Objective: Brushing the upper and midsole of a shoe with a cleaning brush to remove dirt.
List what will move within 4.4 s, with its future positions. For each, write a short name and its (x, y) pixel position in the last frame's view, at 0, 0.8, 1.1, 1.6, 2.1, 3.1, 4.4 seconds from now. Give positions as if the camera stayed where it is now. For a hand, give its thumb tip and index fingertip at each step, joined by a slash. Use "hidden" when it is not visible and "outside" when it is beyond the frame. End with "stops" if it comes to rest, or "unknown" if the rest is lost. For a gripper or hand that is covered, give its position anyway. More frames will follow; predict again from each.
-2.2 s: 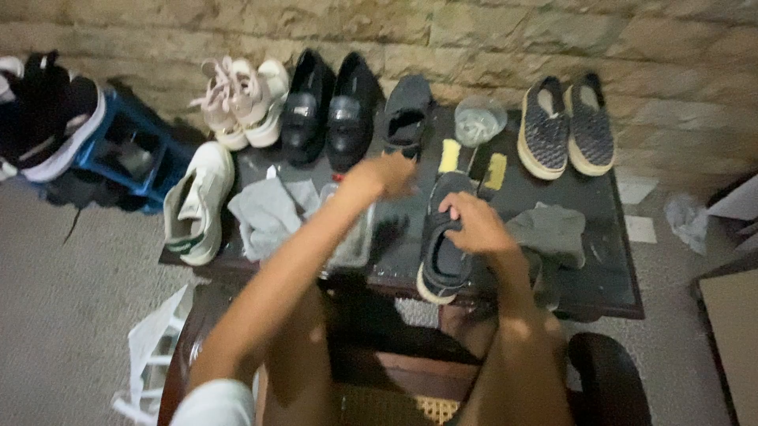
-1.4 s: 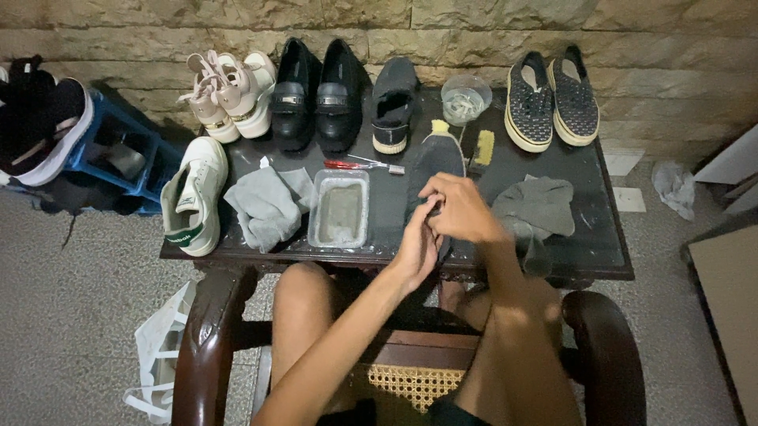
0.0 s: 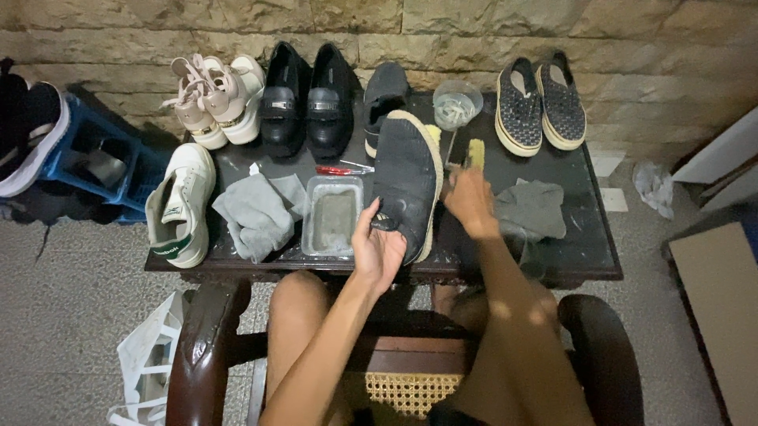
dark slip-on sneaker with cream sole: (407, 183) (418, 190) (416, 180) (397, 188) (395, 192) (400, 193) (426, 176)
wooden brush with dark bristles: hidden hidden hidden (437, 192) (437, 192) (473, 171) (498, 157)
left hand: (376, 198)/(396, 191) (385, 203)/(404, 196) (422, 198)/(412, 200) (422, 219)/(420, 222) (425, 219)/(413, 233) (412, 238)/(409, 238) (353, 211)/(407, 182)
right hand: (451, 181)/(455, 179) (435, 195)/(453, 163) (461, 184)/(464, 182) (455, 195)/(450, 175) (426, 210)/(446, 168) (437, 179)/(463, 154) (455, 177)/(480, 153)

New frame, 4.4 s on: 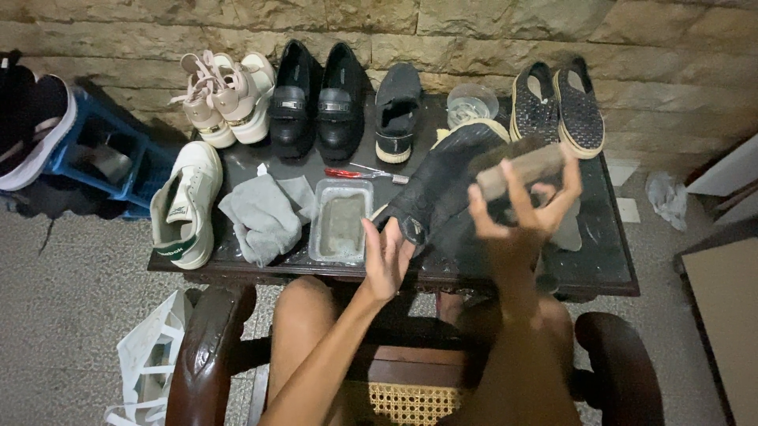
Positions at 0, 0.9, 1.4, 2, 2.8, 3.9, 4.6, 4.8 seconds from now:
dark slip-on sneaker with cream sole: (441, 186) (419, 200) (406, 201) (408, 203) (422, 182) (433, 170) (422, 169) (416, 162)
wooden brush with dark bristles: (519, 168) (530, 170) (531, 185) (533, 161) (502, 153) (479, 181) (488, 157) (431, 227)
left hand: (364, 221)/(420, 192) (423, 270)/(432, 222) (427, 298)/(421, 237) (421, 285)/(422, 217) (365, 237)/(418, 189) (333, 219)/(409, 177) (321, 217)/(399, 178) (324, 214)/(392, 176)
right hand: (471, 188)/(501, 164) (489, 179)/(523, 146) (522, 220)/(539, 167) (515, 158)/(554, 138) (490, 162)/(496, 146) (467, 198)/(495, 164) (501, 164)/(502, 139) (428, 227)/(426, 216)

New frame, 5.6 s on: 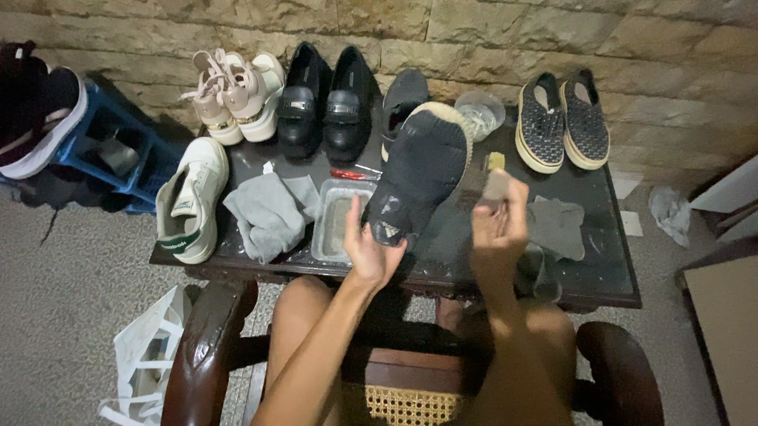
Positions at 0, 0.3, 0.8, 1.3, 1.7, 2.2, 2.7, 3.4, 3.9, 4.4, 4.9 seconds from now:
dark slip-on sneaker with cream sole: (420, 172) (436, 180) (440, 189) (420, 179) (419, 179) (422, 182) (408, 169) (397, 161) (406, 207) (401, 194) (404, 196)
wooden brush with dark bristles: (490, 192) (507, 194) (505, 193) (479, 166) (457, 183) (468, 168) (442, 206) (407, 226) (471, 215) (417, 225) (444, 217)
left hand: (353, 200)/(397, 190) (372, 195)/(406, 183) (364, 192)/(428, 183) (339, 185)/(412, 173) (339, 188)/(412, 176) (344, 192)/(418, 172) (324, 201)/(402, 171) (312, 194)/(390, 161) (430, 243)/(428, 233) (433, 243)/(422, 253) (435, 234)/(421, 246)
right hand: (484, 207)/(499, 174) (499, 216)/(523, 180) (497, 208)/(521, 178) (470, 177)/(488, 154) (452, 189)/(466, 171) (455, 179)/(476, 150) (433, 220)/(448, 188) (407, 233)/(408, 210) (464, 213)/(484, 195) (411, 229)/(401, 227) (441, 214)/(453, 199)

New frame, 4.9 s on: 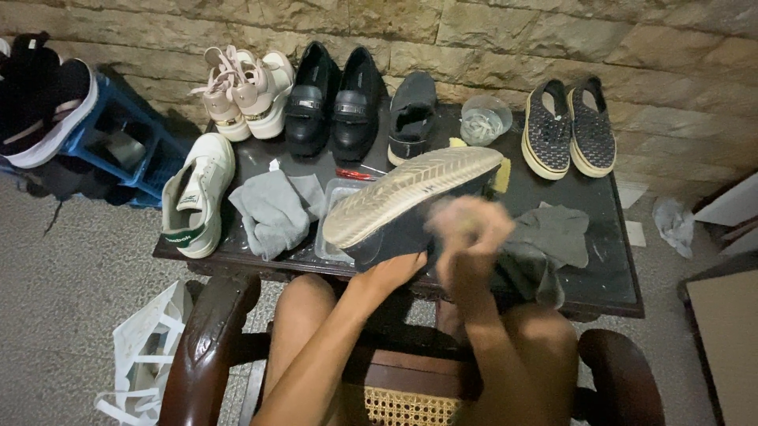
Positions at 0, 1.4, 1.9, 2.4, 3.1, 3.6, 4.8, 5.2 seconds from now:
dark slip-on sneaker with cream sole: (409, 199) (426, 210) (430, 208) (424, 202) (422, 182) (403, 166) (410, 158) (402, 158)
wooden brush with dark bristles: (450, 221) (487, 193) (533, 166) (466, 202) (445, 210) (426, 219) (430, 223) (432, 227)
left hand: (439, 238)/(424, 250) (448, 251)/(452, 248) (438, 260)/(451, 265) (437, 247)/(439, 255) (358, 194)/(420, 181) (334, 184)/(388, 173) (332, 181)/(400, 162) (324, 182)/(395, 160)
right hand: (447, 218)/(460, 203) (476, 195)/(465, 184) (528, 181)/(553, 154) (484, 185)/(480, 167) (434, 221)/(425, 211) (417, 231)/(426, 200) (423, 235)/(428, 205) (423, 233)/(426, 201)

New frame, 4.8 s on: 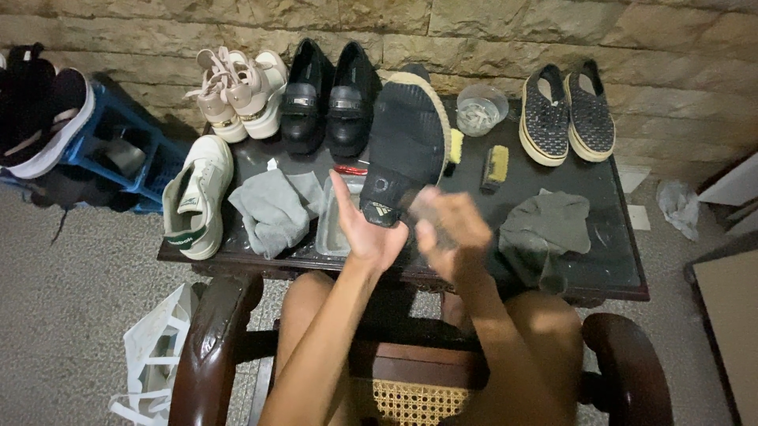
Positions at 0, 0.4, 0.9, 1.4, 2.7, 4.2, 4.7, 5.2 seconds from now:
dark slip-on sneaker with cream sole: (405, 148) (397, 148) (414, 150) (420, 151) (417, 169) (425, 180) (424, 173) (435, 183)
wooden brush with dark bristles: (428, 212) (429, 215) (420, 223) (420, 241) (454, 186) (466, 174) (415, 209) (381, 244)
left hand: (329, 175)/(396, 152) (321, 175)/(390, 151) (384, 194)/(421, 168) (353, 197)/(415, 203) (444, 202)/(441, 201) (377, 229)/(380, 230) (421, 217)/(420, 220) (446, 208)/(440, 213)
right hand: (422, 224)/(425, 194) (422, 221)/(423, 190) (411, 231)/(411, 199) (410, 253)/(405, 218) (457, 192)/(451, 173) (468, 207)/(468, 168) (432, 213)/(423, 200) (388, 255)/(358, 241)

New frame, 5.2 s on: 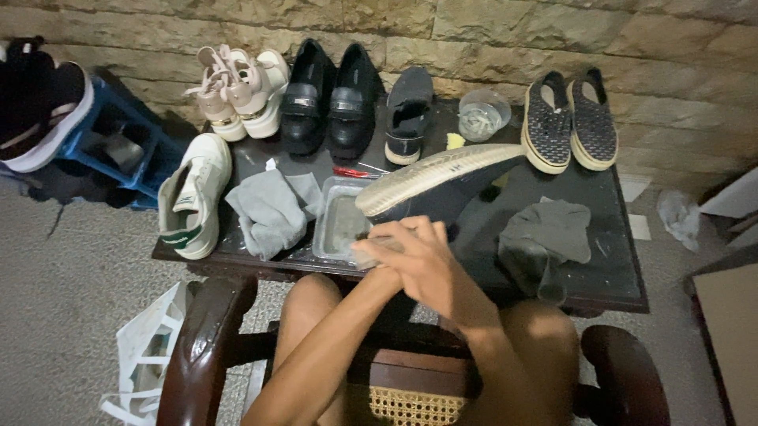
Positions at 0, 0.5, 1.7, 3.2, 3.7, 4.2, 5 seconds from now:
dark slip-on sneaker with cream sole: (436, 189) (445, 180) (363, 152) (395, 151) (416, 154) (403, 176) (411, 178)
wooden brush with dark bristles: (379, 250) (518, 182) (433, 206) (482, 229) (499, 228) (512, 219) (479, 187)
left hand: (446, 214)/(440, 219) (454, 216)/(445, 227) (334, 163)/(354, 149) (367, 154)/(418, 149) (452, 188)/(394, 137) (362, 150)/(407, 157) (369, 154)/(403, 169)
right hand: (386, 262)/(356, 246) (517, 191)/(550, 160) (432, 218)/(440, 192) (465, 212)/(481, 199) (468, 210)/(493, 202) (563, 203)/(513, 192) (460, 203)/(489, 173)

